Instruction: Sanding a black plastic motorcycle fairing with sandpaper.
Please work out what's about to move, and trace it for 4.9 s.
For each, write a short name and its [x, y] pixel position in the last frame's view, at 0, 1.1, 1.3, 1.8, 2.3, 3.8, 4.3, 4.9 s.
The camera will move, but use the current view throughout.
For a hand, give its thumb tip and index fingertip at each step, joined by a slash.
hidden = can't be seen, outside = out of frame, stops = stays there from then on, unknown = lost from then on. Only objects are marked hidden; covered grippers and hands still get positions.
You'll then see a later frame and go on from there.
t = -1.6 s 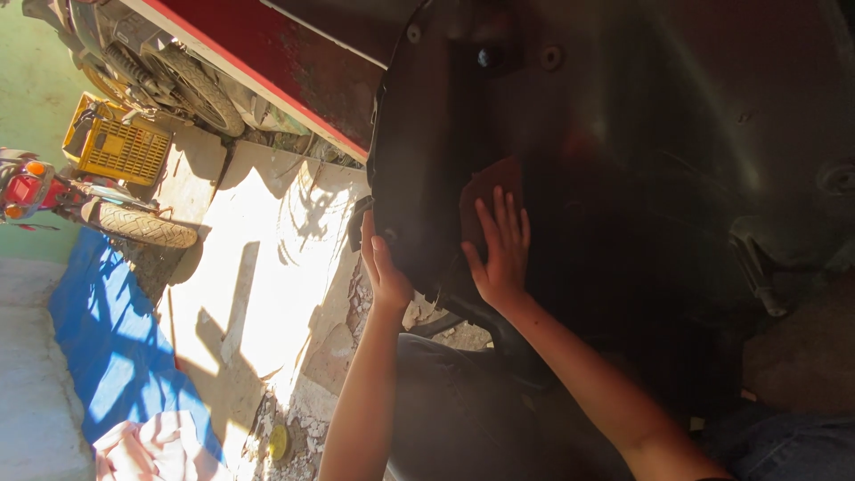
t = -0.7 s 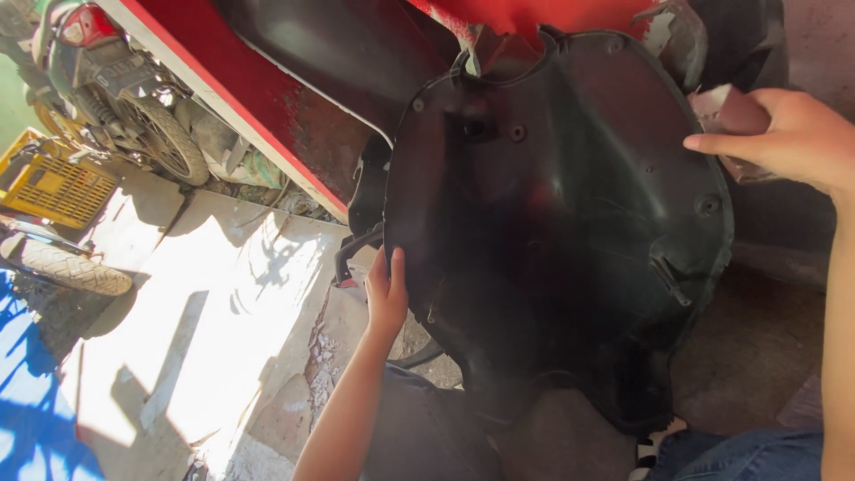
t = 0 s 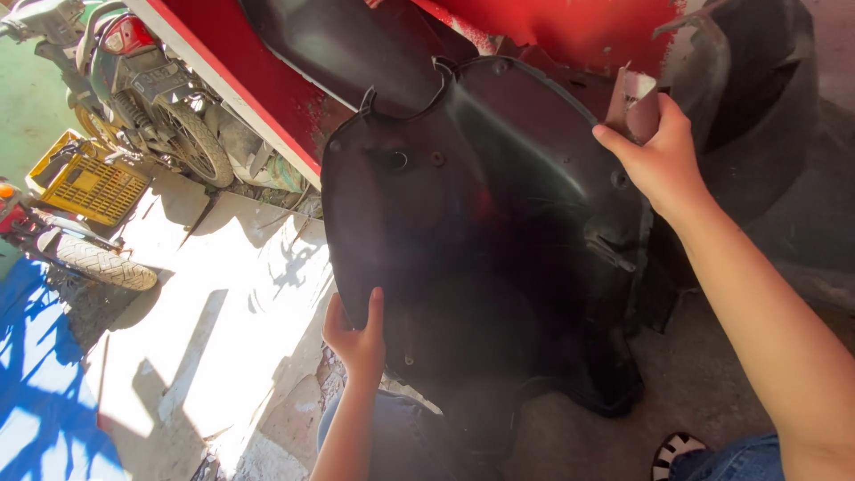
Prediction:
black plastic motorcycle fairing: [484, 247] [462, 255] [465, 251] [466, 246] [482, 243] [494, 245] stops
reddish-brown sandpaper piece: [633, 106] [518, 178] [523, 189] [498, 190] [515, 120] [533, 159] [553, 144] [562, 138]
left hand: [378, 291]/[367, 290] [364, 303]/[354, 272] [365, 305]/[351, 274] [371, 309]/[355, 275] [377, 310]/[348, 273] [388, 298]/[351, 240] stops
right hand: [601, 130]/[626, 106] [531, 228]/[503, 169] [527, 244]/[512, 191] [508, 200]/[491, 160] [500, 148]/[504, 98] [532, 194]/[531, 151] [529, 173]/[537, 123] [553, 166]/[570, 117]

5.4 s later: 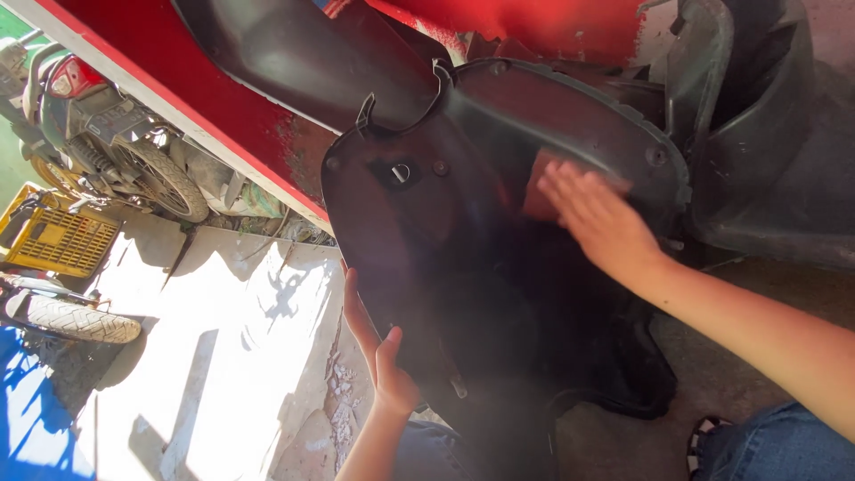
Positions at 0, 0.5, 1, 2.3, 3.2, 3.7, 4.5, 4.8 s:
reddish-brown sandpaper piece: [564, 187] [541, 229] [514, 221] [601, 167] [526, 227] [526, 168] [510, 234] [484, 225]
right hand: [569, 213]/[555, 168] [547, 251]/[526, 211] [519, 238]/[502, 199] [612, 200]/[606, 154] [547, 250]/[524, 216] [542, 198]/[527, 162] [532, 248]/[504, 219] [504, 246]/[490, 204]

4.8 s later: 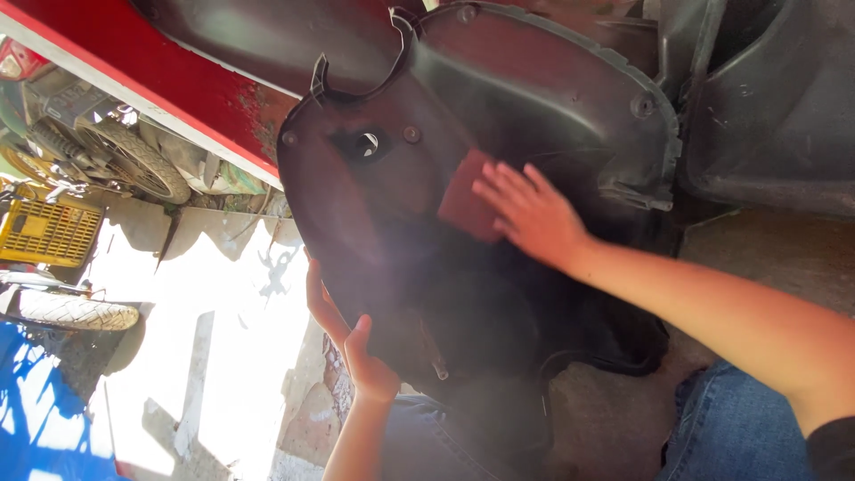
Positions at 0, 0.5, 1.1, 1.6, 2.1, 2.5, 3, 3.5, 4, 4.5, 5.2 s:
black plastic motorcycle fairing: [484, 227] [504, 228] [508, 224] [506, 224] [508, 223] [516, 225] [518, 229] [517, 233] [526, 224] stops
reddish-brown sandpaper piece: [476, 196] [447, 185] [479, 136] [471, 150] [416, 195] [421, 175] [406, 167] [493, 118] [394, 253] [400, 239] [542, 127]
left hand: [370, 317]/[319, 255] [380, 319]/[328, 256] [378, 322]/[330, 259] [370, 327]/[328, 263] [372, 326]/[325, 263] [385, 325]/[338, 262] [379, 329]/[334, 264] [385, 328]/[343, 261] [394, 327]/[346, 258] [385, 325]/[340, 257] [384, 321]/[335, 256]
right hand: [499, 218]/[482, 172] [436, 221]/[449, 166] [457, 179]/[466, 126] [444, 200]/[443, 145] [412, 228]/[408, 178] [404, 203]/[403, 157] [394, 196]/[389, 156] [464, 174]/[474, 107] [426, 257]/[394, 204] [421, 264]/[403, 206] [528, 167]/[534, 121]

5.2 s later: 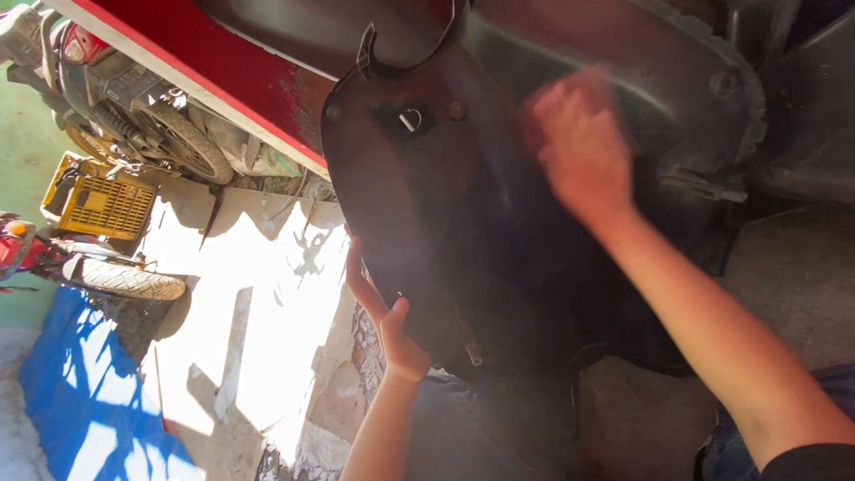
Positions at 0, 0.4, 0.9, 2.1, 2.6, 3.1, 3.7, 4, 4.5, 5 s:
black plastic motorcycle fairing: [534, 207] [524, 202] [530, 204] [540, 199] [542, 197] [537, 196] [527, 202] [521, 202] [519, 206] [494, 206]
reddish-brown sandpaper piece: [564, 107] [674, 63] [600, 116] [493, 180] [519, 178] [501, 194] [535, 131] [604, 60] [685, 40] [620, 36]
left hand: [396, 297]/[352, 234] [398, 297]/[349, 233] [393, 300]/[354, 234] [403, 301]/[349, 241] [396, 301]/[355, 239] [397, 301]/[351, 239] [395, 302]/[348, 239] [397, 300]/[347, 237] [398, 299]/[348, 236] [430, 306]/[389, 285]
right hand: [549, 149]/[554, 100] [606, 118]/[627, 68] [563, 158]/[568, 116] [469, 229]/[463, 185] [501, 225]/[494, 181] [499, 240]/[494, 194] [523, 176]/[516, 130] [565, 118]/[572, 62] [629, 85]/[651, 22] [590, 87]/outside

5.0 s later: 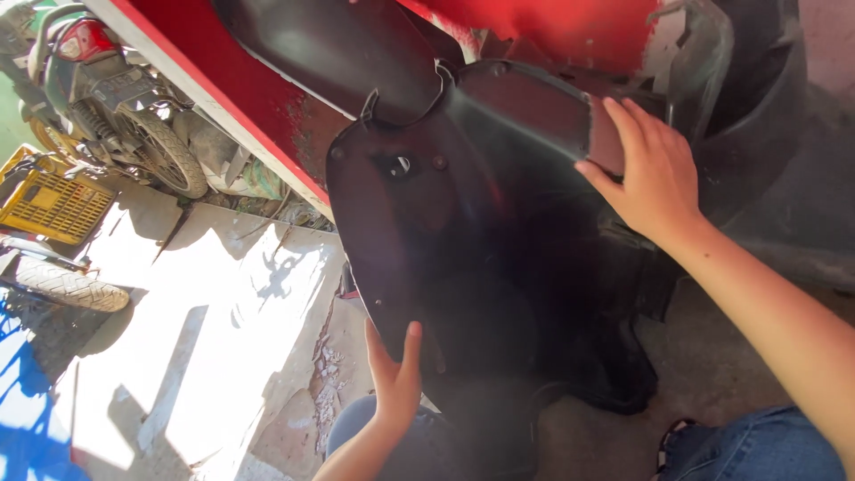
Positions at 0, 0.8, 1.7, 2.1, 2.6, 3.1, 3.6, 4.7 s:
black plastic motorcycle fairing: [494, 247] [501, 256] [464, 179] [455, 174] [457, 173] [452, 167] stops
reddish-brown sandpaper piece: [609, 134] hidden [645, 65] [555, 179] [571, 91] [591, 39] [544, 88] [589, 40]
left hand: [422, 331]/[383, 307] [412, 349]/[419, 334] [329, 179]/[342, 200] [336, 188]/[349, 206] [355, 189]/[356, 179] [339, 191]/[340, 178] [333, 188]/[329, 173] [332, 188]/[332, 175]
right hand: [583, 166]/[615, 103] [656, 219]/[640, 210] [634, 117]/[666, 61] [555, 220]/[540, 164] [572, 151]/[552, 103] [563, 107]/[562, 55] [531, 140]/[523, 86] [564, 108]/[561, 57]

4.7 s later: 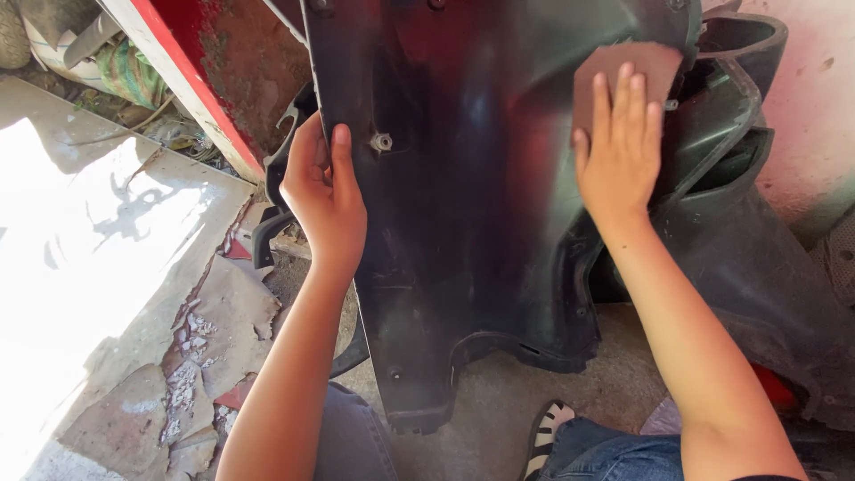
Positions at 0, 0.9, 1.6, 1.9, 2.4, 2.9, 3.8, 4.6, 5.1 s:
black plastic motorcycle fairing: [488, 154] [495, 159] [496, 157] [497, 158] [497, 166] [548, 169] [498, 235] [497, 233] [506, 236]
reddish-brown sandpaper piece: [624, 84] [512, 153] [579, 153] [585, 128] [456, 192] [481, 159] [451, 130] [454, 120] [434, 109]
left hand: [339, 131]/[338, 114] [343, 131]/[339, 111] [339, 128]/[338, 108] [341, 129]/[340, 110] [342, 137]/[336, 119] [363, 131]/[352, 111] [333, 158]/[349, 148] [329, 162]/[339, 142] [335, 161]/[347, 147]
right hand: [572, 137]/[597, 89] [505, 183]/[516, 129] [554, 200]/[565, 148] [551, 197]/[561, 142] [436, 225]/[451, 174] [450, 178]/[478, 142] [421, 161]/[442, 109] [423, 153]/[450, 101] [434, 153]/[448, 95]

